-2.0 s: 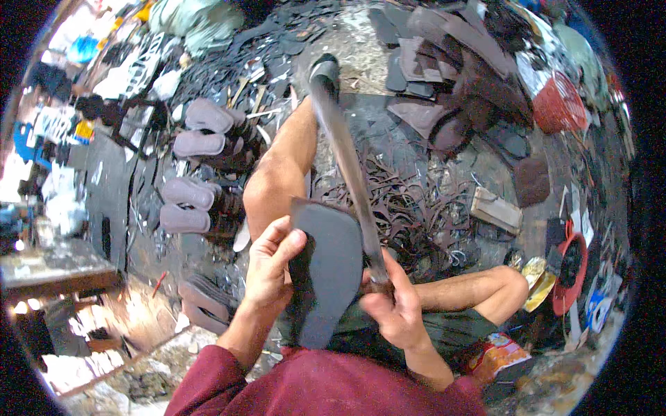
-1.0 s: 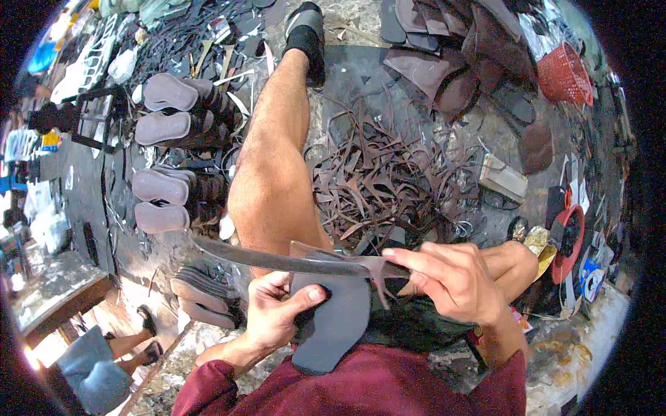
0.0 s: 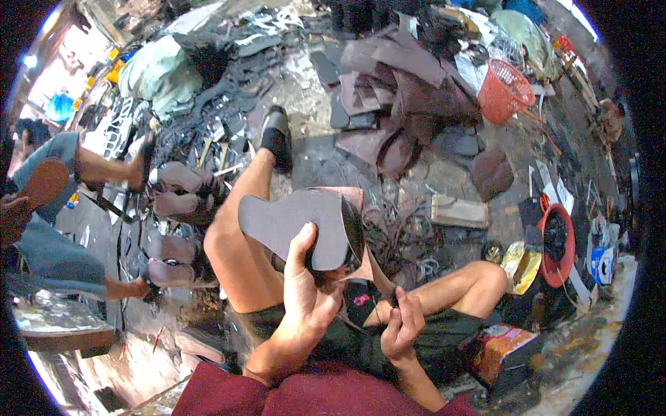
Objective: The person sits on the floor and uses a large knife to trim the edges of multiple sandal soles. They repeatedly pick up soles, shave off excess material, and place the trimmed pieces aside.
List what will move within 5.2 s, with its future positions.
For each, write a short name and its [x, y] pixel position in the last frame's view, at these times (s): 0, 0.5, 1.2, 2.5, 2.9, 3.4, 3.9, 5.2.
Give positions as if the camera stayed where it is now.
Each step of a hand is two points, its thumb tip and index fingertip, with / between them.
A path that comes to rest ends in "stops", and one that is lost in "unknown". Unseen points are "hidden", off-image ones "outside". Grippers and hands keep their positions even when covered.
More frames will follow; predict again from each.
large curved knife: [369, 265] [331, 282] [400, 189] [433, 153] [436, 145] [440, 132] [351, 282] [258, 189]
gray and brown sandal sole: [300, 227] [284, 265] [283, 288] [200, 349] stops
gray and brown sandal sole: hidden hidden hidden hidden [370, 142] [324, 260] [259, 233] [268, 256]
gray and brown sandal sole: hidden hidden hidden hidden [403, 144] [367, 235] [310, 197] [332, 229]
left hand: [303, 227]/[321, 216] [302, 286]/[311, 268] [303, 313]/[298, 276] [220, 371]/[212, 372] [202, 308]/[191, 303] [312, 274]/[291, 223] [264, 232]/[264, 224] [273, 267]/[272, 255]
right hand: [392, 305]/[395, 283] [394, 322]/[387, 299] [395, 254]/[397, 232] [408, 214]/[411, 210] [377, 152]/[387, 149] [418, 179]/[397, 191] [402, 330]/[399, 312] [300, 252]/[298, 224]

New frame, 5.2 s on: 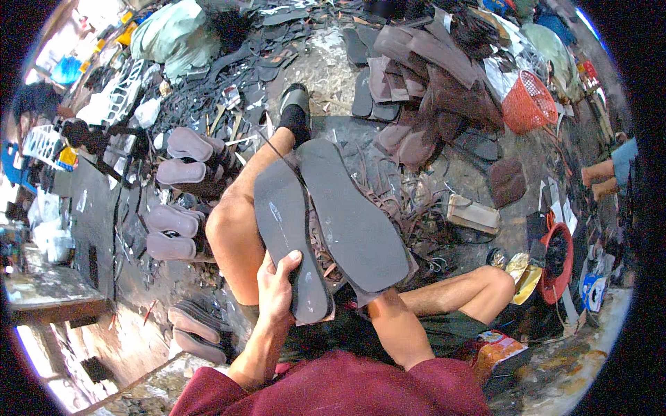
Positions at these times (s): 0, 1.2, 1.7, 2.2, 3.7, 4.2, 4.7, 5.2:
large curved knife: [286, 164] [456, 146] [476, 178] [393, 278] [285, 265] [318, 212] [369, 280] [306, 225]
gray and brown sandal sole: [290, 239] [342, 294] [354, 297] [280, 301] [294, 305] [307, 312] [304, 219] [295, 240]
gray and brown sandal sole: [352, 216] [356, 189] stops
left hand: [295, 253]/[293, 239] [333, 264]/[336, 251] [336, 250]/[360, 253] [271, 279]/[273, 257] [291, 304]/[298, 288] [262, 291]/[295, 275] [307, 236]/[314, 226] [312, 276]/[302, 259]
right hand: [323, 239]/[325, 208] [366, 238]/[375, 209] [377, 249]/[383, 234] [407, 306]/[407, 277] [372, 272]/[351, 250] [403, 265]/[383, 248] [409, 334]/[410, 314] [369, 271]/[360, 250]

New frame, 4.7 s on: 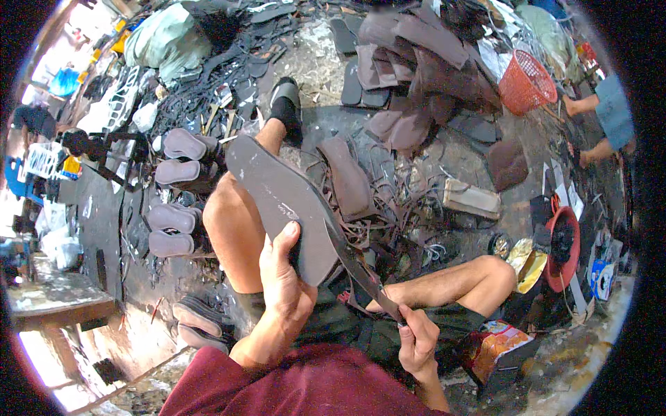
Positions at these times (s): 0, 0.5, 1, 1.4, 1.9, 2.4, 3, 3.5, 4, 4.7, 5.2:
large curved knife: [356, 268] [290, 214] [219, 226] [321, 292] [265, 250] [450, 190] [354, 242] [306, 276] [456, 180] [406, 123] [485, 160]
gray and brown sandal sole: [283, 208] [280, 230] [281, 282] [273, 306] [290, 313] [174, 196] [280, 208] [275, 250] [167, 264] [195, 345] [195, 345]
gray and brown sandal sole: [348, 178] [348, 178] [348, 178] [348, 178] [348, 178] [348, 178] [348, 178] [348, 178] [348, 178] [349, 171] [338, 199]
left hand: [285, 224]/[295, 214] [295, 265]/[289, 248] [236, 251]/[246, 234] [253, 260]/[268, 257] [294, 279]/[303, 273] [213, 192]/[208, 175] [299, 208]/[313, 195] [305, 291]/[312, 276] [214, 293]/[182, 284] [214, 280]/[196, 272] [336, 240]/[314, 208]
right hand: [400, 324]/[399, 303] [355, 259]/[344, 237] [300, 271]/[291, 244] [358, 320]/[355, 302] [334, 248]/[313, 220] [427, 266]/[427, 237] [394, 295]/[396, 272] [386, 314]/[378, 294] [445, 198]/[444, 202] [367, 183]/[387, 177] [376, 241]/[410, 235]

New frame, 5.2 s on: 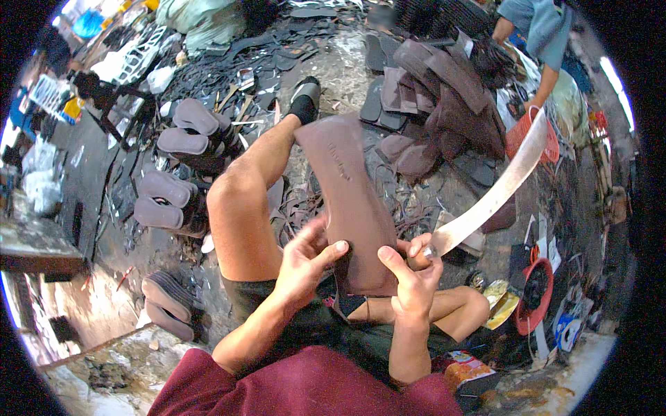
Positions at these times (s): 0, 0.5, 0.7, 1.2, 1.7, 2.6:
large curved knife: [491, 200] [483, 184] [461, 181] [433, 193] [488, 221] [521, 208]
gray and brown sandal sole: [352, 206] [347, 249] [336, 268] [328, 288] [399, 236] [410, 229]
left hand: [345, 244]/[325, 209] [320, 231]/[333, 167] [306, 248]/[314, 211] [297, 263]/[299, 253] [349, 248]/[352, 247] [375, 283]/[373, 248]
right hand: [381, 252]/[411, 252] [377, 271]/[409, 265] [373, 280]/[404, 270] [365, 291]/[393, 283] [410, 240]/[425, 242] [434, 215]/[444, 221]

